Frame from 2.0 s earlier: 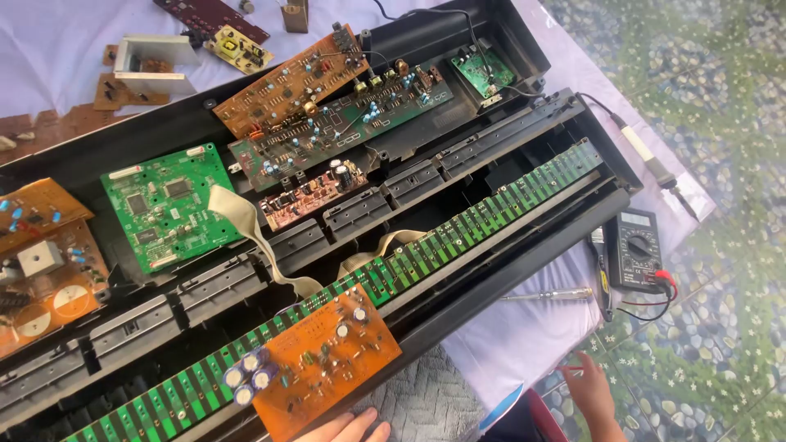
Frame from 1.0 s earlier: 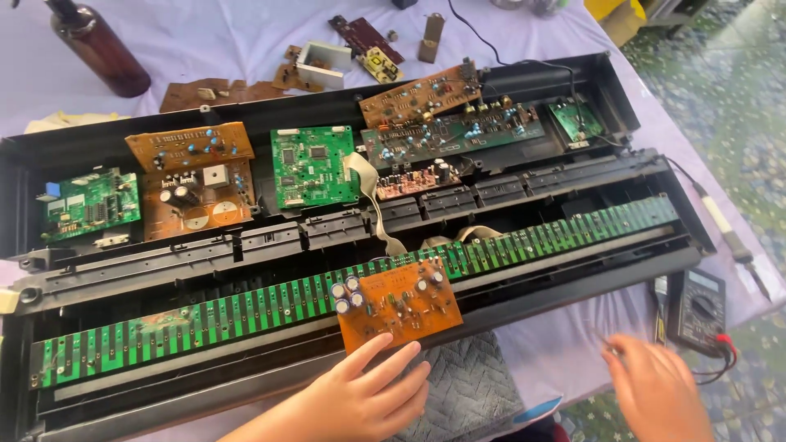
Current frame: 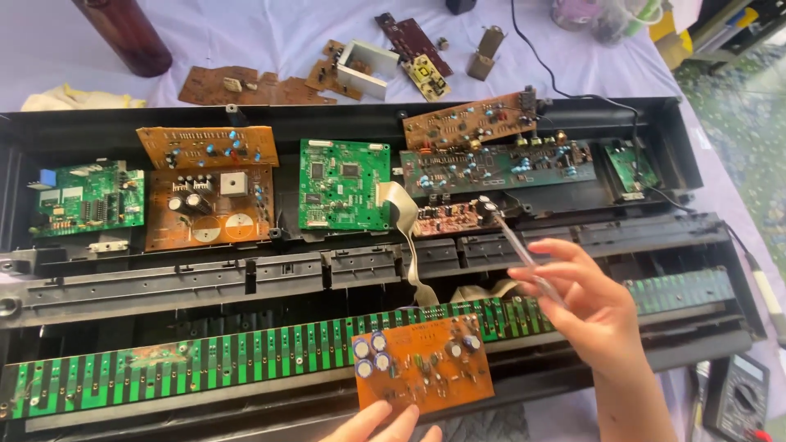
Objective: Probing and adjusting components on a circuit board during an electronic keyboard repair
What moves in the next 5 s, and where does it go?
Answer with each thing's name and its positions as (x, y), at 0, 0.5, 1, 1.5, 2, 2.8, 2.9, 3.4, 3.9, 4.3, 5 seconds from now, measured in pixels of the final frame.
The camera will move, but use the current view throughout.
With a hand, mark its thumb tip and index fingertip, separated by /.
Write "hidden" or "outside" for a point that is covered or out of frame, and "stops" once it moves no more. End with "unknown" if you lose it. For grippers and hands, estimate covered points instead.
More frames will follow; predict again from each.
clear tester screwdriver with brass cap: (526, 257) (538, 326) (557, 314) (534, 297) (539, 298) (540, 289) (541, 287) (539, 288) (548, 286) stops
left hand: outside/(441, 421) (434, 402)/(434, 383) (437, 399)/(427, 391) (419, 399)/(424, 386) (429, 398)/(433, 383) (423, 388)/(432, 376) (425, 391)/(432, 376) (432, 380)/(435, 374) (429, 397)/(435, 390) (430, 365)/(429, 373) (427, 373)/(427, 379)
right hand: (541, 299)/(536, 273) (549, 346)/(531, 322) (602, 301)/(577, 289) (544, 288)/(521, 270) (549, 288)/(523, 278) (562, 268)/(532, 263) (563, 266)/(532, 261) (557, 267)/(527, 262) (586, 262)/(543, 259) (591, 266)/(544, 264) (598, 264)/(548, 263)

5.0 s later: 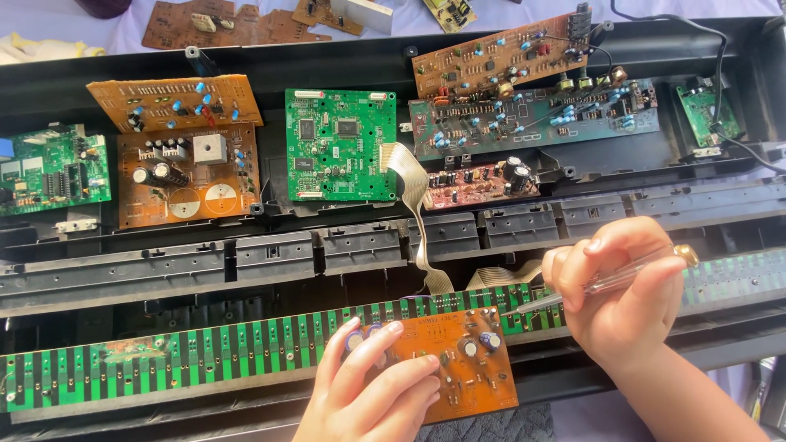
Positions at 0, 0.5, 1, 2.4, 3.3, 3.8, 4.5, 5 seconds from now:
clear tester screwdriver with brass cap: (597, 286) (597, 285) (579, 320) (550, 273) (543, 277) stops
left hand: (431, 383)/(430, 390) (433, 388)/(429, 391) (430, 384)/(435, 389) (432, 366)/(433, 356) (426, 374)/(432, 389) (426, 378)/(432, 388) (419, 371)/(433, 383) (422, 379)/(429, 389)
right hand: (677, 266)/(594, 255) (677, 270)/(596, 257) (618, 325)/(549, 310) (566, 236)/(526, 251) (553, 248)/(515, 261) (550, 247)/(519, 266) (558, 242)/(530, 268) (552, 247)/(528, 271)

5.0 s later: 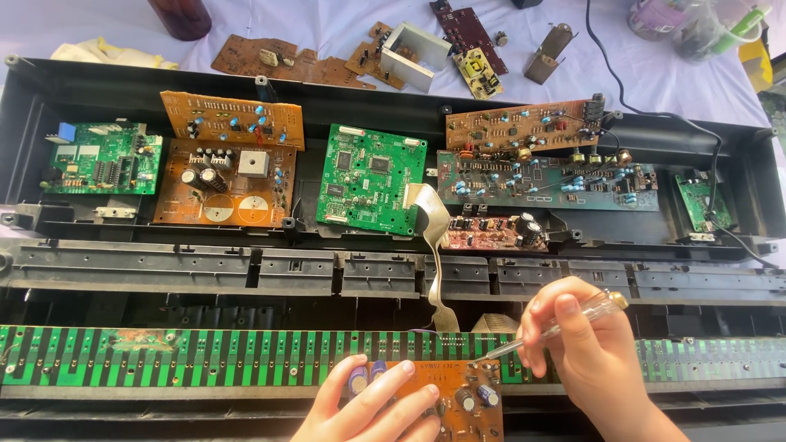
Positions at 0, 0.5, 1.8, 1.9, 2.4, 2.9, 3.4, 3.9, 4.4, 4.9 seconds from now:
clear tester screwdriver with brass cap: (550, 331) (554, 331) (577, 342) (580, 350) (581, 423) (572, 398) (555, 355) (557, 358) (570, 365) (564, 375)
left hand: (424, 414)/(429, 425) (433, 419)/(433, 425) (429, 417)/(433, 422) (430, 417)/(433, 422) (433, 430)/(436, 425) stops
right hand: (564, 299)/(538, 319) (560, 296)/(539, 312) (601, 309)/(568, 327) (600, 322)/(565, 337) outside/(538, 411) (564, 411)/(539, 400) (555, 340)/(525, 339) (557, 349)/(528, 352) (583, 354)/(546, 365) (568, 369)/(536, 384)

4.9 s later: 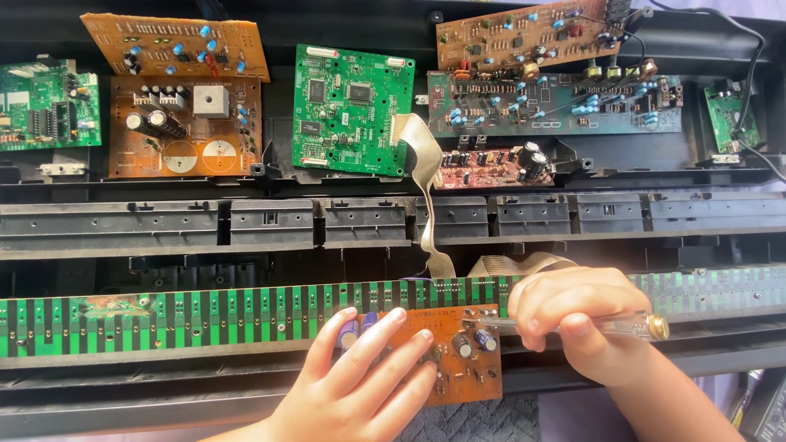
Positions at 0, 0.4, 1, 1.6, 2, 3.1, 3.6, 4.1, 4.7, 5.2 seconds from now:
clear tester screwdriver with brass cap: (565, 323) (566, 337) (563, 334) (591, 313) (599, 343) (596, 338) (593, 342) (595, 337) (591, 342) (573, 339)
right hand: (570, 318)/(534, 332) (566, 345)/(533, 352) (561, 345)/(532, 351) (592, 300)/(550, 313) (607, 344)/(554, 345) (644, 364)/(563, 349) (639, 370)/(561, 352) (636, 363)/(559, 346) (621, 368)/(553, 356) (594, 362)/(534, 362)

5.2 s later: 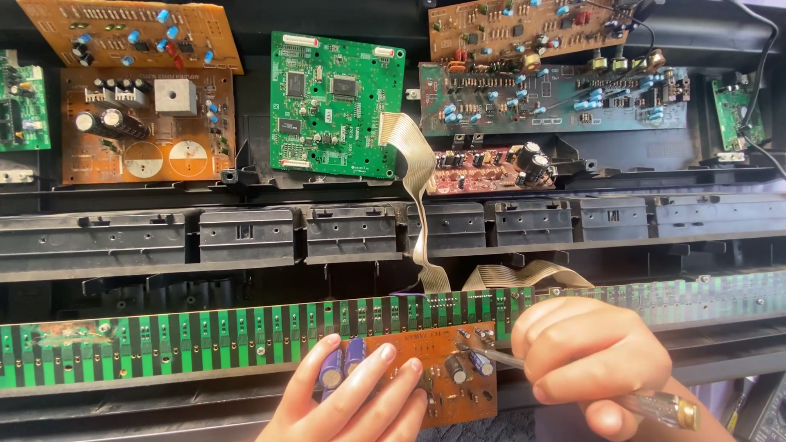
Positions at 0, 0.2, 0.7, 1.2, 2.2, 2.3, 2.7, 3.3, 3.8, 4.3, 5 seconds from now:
clear tester screwdriver with brass cap: (582, 381) (581, 376) (583, 369) (593, 367) (503, 414) (503, 412) (525, 413) (605, 409) (605, 425) (602, 434) (605, 435)
left hand: (413, 398)/(417, 390) (414, 398)/(418, 391) (413, 400)/(416, 392) (415, 400)/(416, 393) (411, 401)/(416, 391) (412, 404)/(417, 390) (411, 402)/(415, 394) (413, 399)/(411, 398) (410, 406)/(404, 403) (408, 405)/(401, 400) (411, 404)/(410, 393)
right hand: (610, 419)/(536, 398) (606, 413)/(536, 397) (593, 391)/(541, 392) (608, 373)/(554, 382) (510, 420)/(541, 438) (484, 397)/(470, 416) outside outside/(592, 403) outside/(579, 422) outside/(566, 428) outside/(563, 433)

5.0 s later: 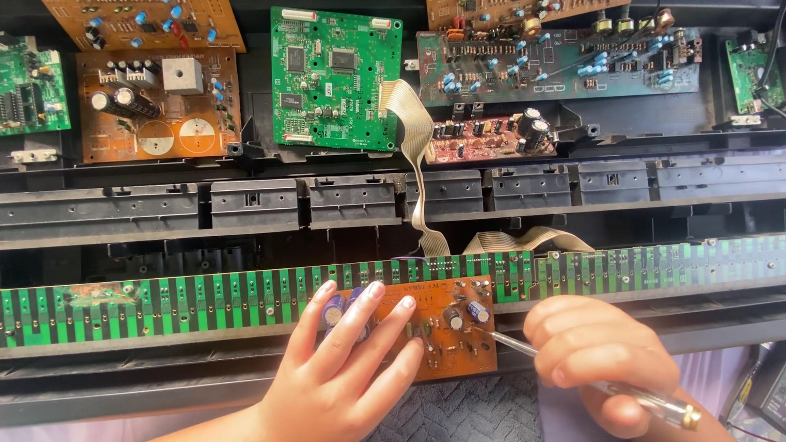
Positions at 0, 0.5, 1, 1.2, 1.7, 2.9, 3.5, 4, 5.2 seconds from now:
clear tester screwdriver with brass cap: (594, 377) (569, 384) (567, 380) (564, 378) (569, 369) (574, 367) (570, 372) (556, 377) (567, 377)
right hand: (629, 419)/(556, 380) (589, 424)/(535, 402) (574, 426)/(529, 407) (571, 427)/(530, 412) (579, 409)/(530, 395) (596, 402)/(539, 384) (590, 401)/(533, 397) (571, 409)/(525, 408) (587, 407)/(533, 402)

